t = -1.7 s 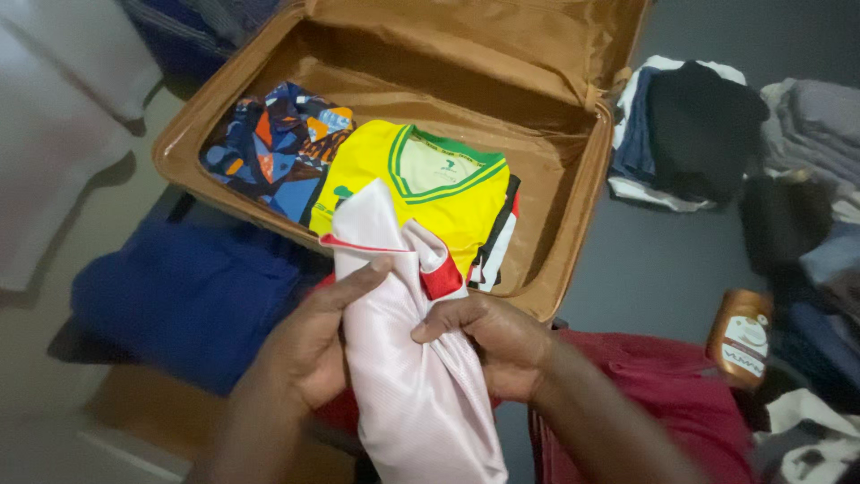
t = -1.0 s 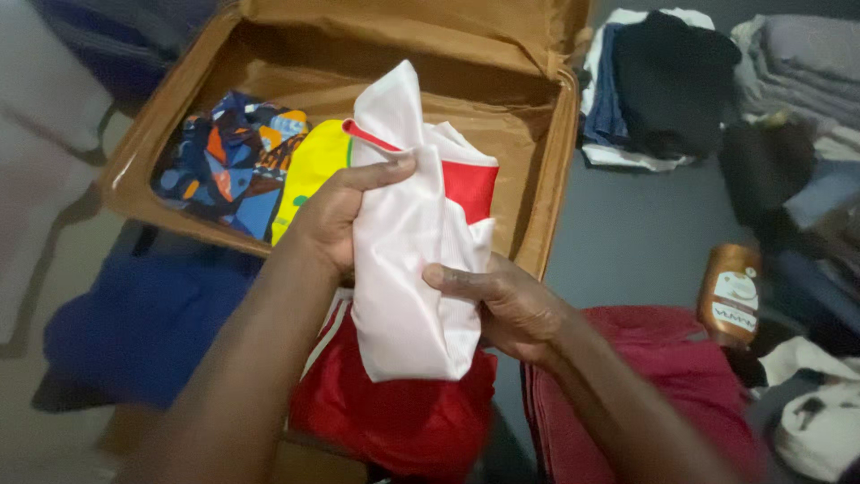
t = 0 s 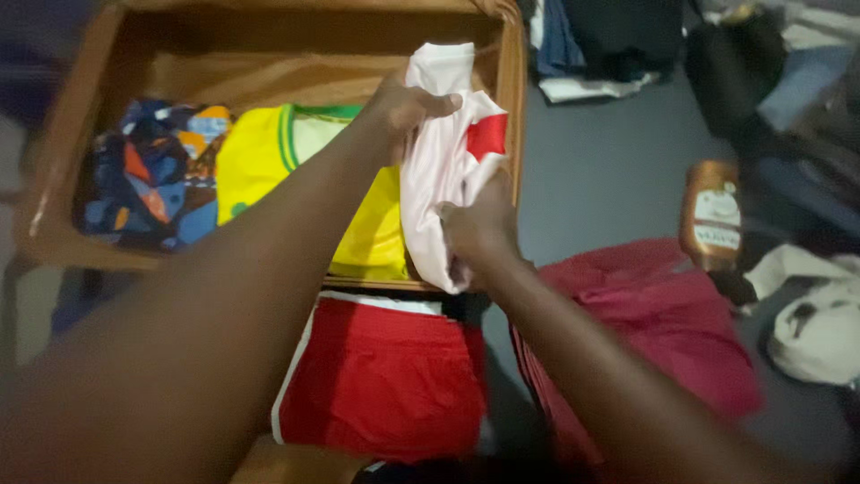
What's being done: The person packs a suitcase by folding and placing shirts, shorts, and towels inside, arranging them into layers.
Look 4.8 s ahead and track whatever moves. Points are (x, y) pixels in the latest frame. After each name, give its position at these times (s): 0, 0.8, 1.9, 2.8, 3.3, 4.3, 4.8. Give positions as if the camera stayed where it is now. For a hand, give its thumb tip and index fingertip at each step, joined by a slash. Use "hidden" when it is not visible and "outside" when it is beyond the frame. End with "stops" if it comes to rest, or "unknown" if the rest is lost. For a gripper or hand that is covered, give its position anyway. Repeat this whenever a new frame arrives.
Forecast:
pale pink satin garment with red trim: (446, 168) (462, 147) (474, 154) (475, 124) (470, 128) (458, 183) (432, 224)
left hand: (459, 100)/(460, 75) (469, 107)/(466, 67) (459, 101)/(473, 76) (493, 182)/(497, 151) (484, 170)/(496, 153) (497, 233)/(480, 240) (225, 445)/(240, 420)
right hand: (440, 207)/(483, 176) (485, 129)/(464, 170) (447, 220)/(490, 171) (414, 226)/(426, 197) (412, 221)/(421, 202) (411, 289)/(417, 275) (346, 396)/(336, 339)

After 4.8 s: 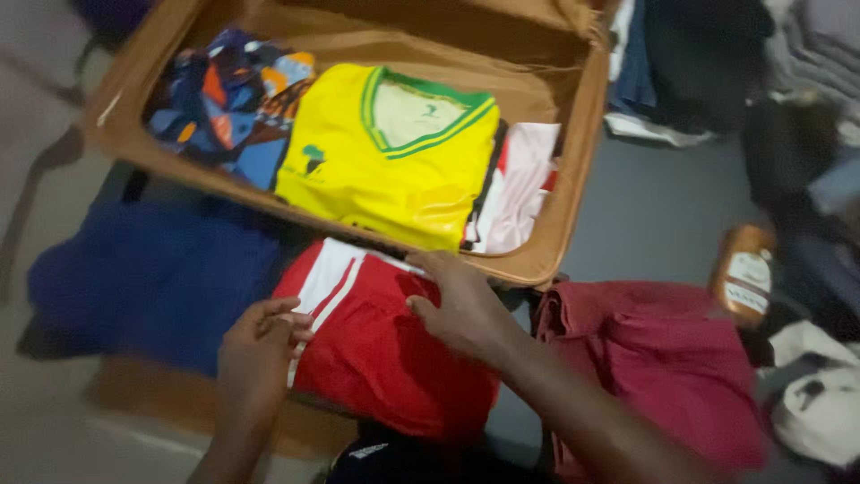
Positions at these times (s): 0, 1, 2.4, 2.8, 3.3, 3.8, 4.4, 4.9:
red shorts with white stripes: (390, 347) (402, 345) (457, 180) (537, 162) (533, 198) (527, 179) (535, 166) (545, 150)
left hand: (288, 315)/(300, 301) (315, 393)/(310, 369) (311, 80)/(349, 98) (419, 116)/(468, 123) (563, 197)/(570, 145) (548, 158)/(567, 122) (545, 146)/(546, 125) (531, 173)/(530, 159)
right hand: (411, 303)/(410, 254) (404, 321)/(396, 285) (509, 166)/(478, 144) (598, 100)/(565, 96) (571, 133)/(609, 117) (559, 212)/(532, 209) (540, 193)/(568, 190) (530, 200)/(562, 174)

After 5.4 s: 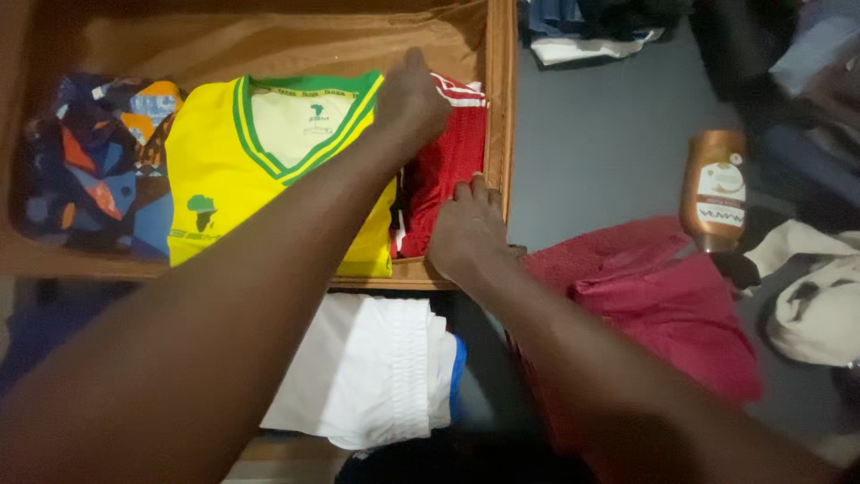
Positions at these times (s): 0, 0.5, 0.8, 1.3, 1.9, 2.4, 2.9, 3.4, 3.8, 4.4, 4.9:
red shorts with white stripes: (446, 161) (441, 148) (434, 169) (445, 168) (440, 142) (443, 154) (466, 175) stops
white shorts with blue trim: (370, 367) (370, 367) (370, 367) (370, 367) (370, 367) (370, 367) (370, 367) (370, 367) (370, 367) (368, 428) outside
left hand: (435, 98)/(434, 82) (467, 169)/(469, 119) (400, 167)/(408, 157) (428, 271)/(431, 269) (470, 200)/(466, 150) (493, 262)/(465, 197) (516, 277)/(473, 227) (400, 379)/(403, 366) (363, 459)/(335, 418) (338, 432)/(339, 427) outside
right hand: (445, 238)/(460, 214) (440, 239)/(447, 222) (462, 249)/(445, 199) (463, 265)/(447, 255) (478, 189)/(475, 155) (470, 201)/(468, 176) (475, 229)/(469, 210) (449, 283)/(442, 272) (363, 420)/(353, 363) (349, 470)/(326, 410) outside

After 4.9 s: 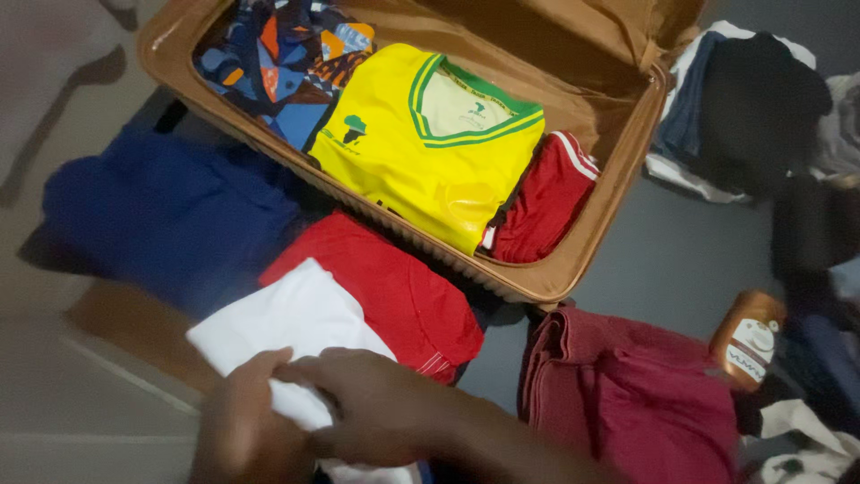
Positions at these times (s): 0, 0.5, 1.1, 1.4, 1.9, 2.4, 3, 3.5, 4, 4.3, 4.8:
white shorts with blue trim: (306, 356) (357, 350) (498, 326) (531, 289) (570, 230) (646, 206) (614, 174) (580, 186) (606, 172) (596, 161) (628, 175)
left hand: (314, 385)/(272, 358) (297, 297)/(329, 259) (385, 192)/(425, 193) (421, 134)/(454, 151) (487, 225)/(512, 156) (625, 197)/(647, 168) (592, 162)/(600, 181) (593, 186)/(583, 165) (585, 211)/(605, 186) (568, 218)/(597, 183) (578, 225)/(595, 184)
right hand: (304, 443)/(278, 369) (373, 268)/(409, 184) (553, 292)/(491, 275) (580, 272)/(508, 244) (561, 233)/(546, 213) (594, 214)/(687, 166) (592, 194)/(617, 155) (608, 199)/(573, 188) (611, 181)/(581, 171) (608, 170)/(598, 171) (588, 262)/(590, 248)

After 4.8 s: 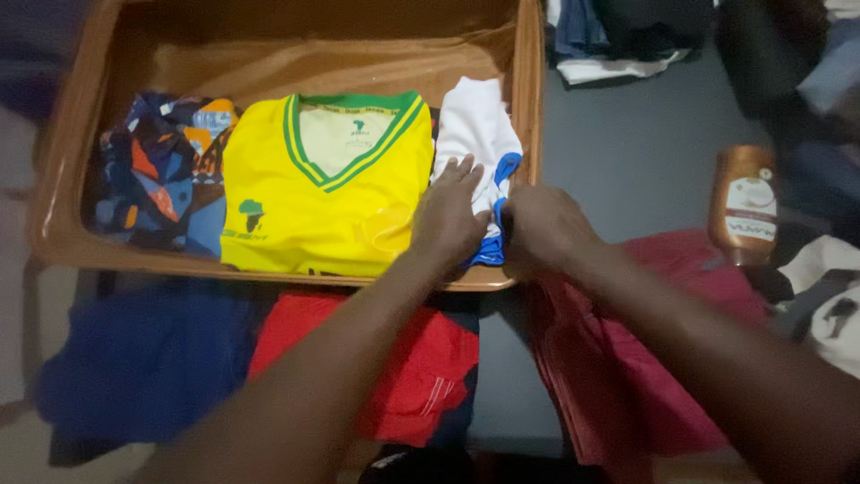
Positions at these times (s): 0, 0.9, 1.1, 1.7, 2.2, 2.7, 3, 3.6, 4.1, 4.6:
white shorts with blue trim: (477, 159) (470, 149) (463, 155) (453, 156) (450, 156) (452, 163) (452, 166) (446, 166) (449, 146) (449, 149)
left hand: (486, 216)/(476, 165) (482, 228)/(484, 168) (477, 233)/(487, 189) (481, 233)/(469, 199) (483, 247)/(466, 204) (443, 268)/(447, 215) (436, 262)/(457, 217) (434, 246)/(439, 248) (441, 238)/(443, 213) (444, 224)/(446, 222)
right hand: (514, 249)/(511, 231) (505, 241)/(493, 230) (477, 169)/(479, 160) (422, 156)/(442, 115) (427, 160)/(444, 119) (450, 212)/(441, 184) (449, 212)/(439, 175) (444, 218)/(440, 164) (478, 236)/(442, 185) (459, 224)/(451, 192)

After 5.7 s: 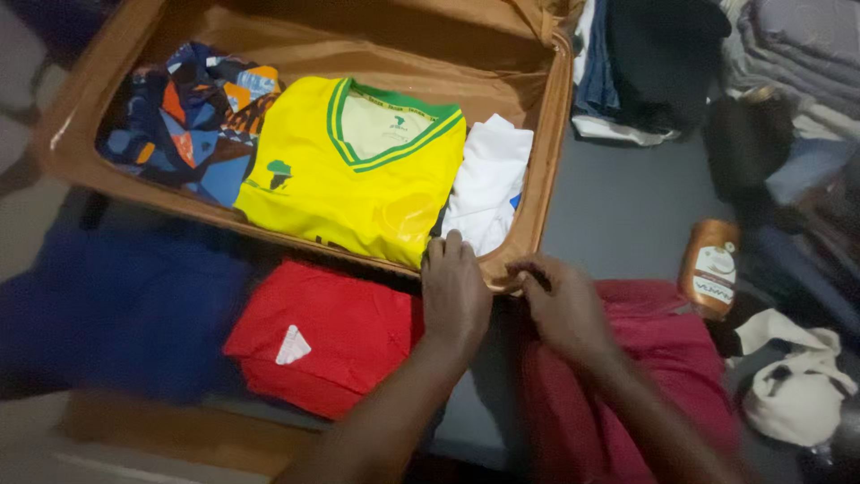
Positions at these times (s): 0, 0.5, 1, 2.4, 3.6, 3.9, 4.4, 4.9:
red garment with white triangular logo: (329, 336) (329, 336) (329, 336) (335, 376) (267, 243) (312, 216) (401, 106) (484, 40)
left hand: (471, 264)/(467, 256) (492, 297)/(487, 281) (424, 361)/(429, 345) (258, 360)/(227, 360) (244, 257)/(269, 225) (267, 183)/(297, 162) (355, 87)/(367, 72) (444, 24)/(446, 20)
right hand: (520, 273)/(511, 266) (529, 291)/(519, 284) (530, 297)/(519, 292) (361, 366)/(338, 347) (411, 170)/(337, 168) (465, 184)/(398, 187) (579, 98)/(494, 115) (545, 44)/(530, 51)

